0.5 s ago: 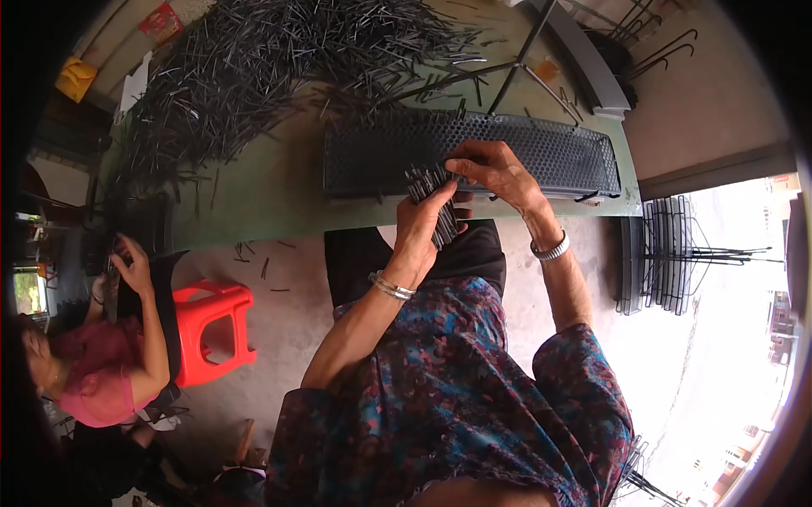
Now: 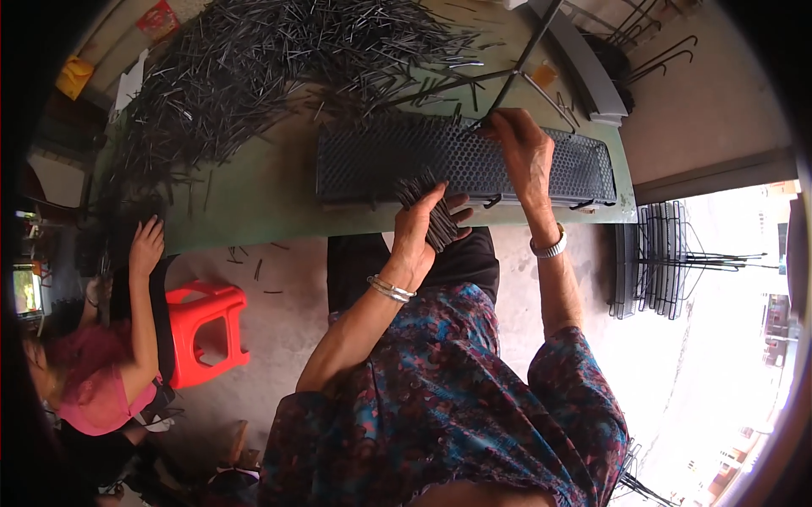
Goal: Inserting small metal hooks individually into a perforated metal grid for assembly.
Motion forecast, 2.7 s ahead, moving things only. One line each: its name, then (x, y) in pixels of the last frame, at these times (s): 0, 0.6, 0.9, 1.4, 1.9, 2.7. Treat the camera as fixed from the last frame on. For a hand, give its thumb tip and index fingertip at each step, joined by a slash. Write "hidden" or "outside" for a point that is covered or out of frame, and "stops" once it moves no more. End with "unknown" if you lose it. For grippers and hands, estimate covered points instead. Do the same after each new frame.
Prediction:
bundle of small dark metal hooks: (429, 212) (436, 221) (423, 219) (401, 241) (406, 249) (392, 230)
single small dark metal hook: (475, 127) (459, 113) stops
left hand: (439, 186)/(448, 186) (442, 200)/(453, 199) (432, 197)/(442, 201) (411, 215)/(422, 219) (418, 219)/(426, 223) (407, 216)/(415, 223)
right hand: (497, 119)/(492, 116) (474, 118)/(473, 109) (469, 124)/(471, 109) unknown

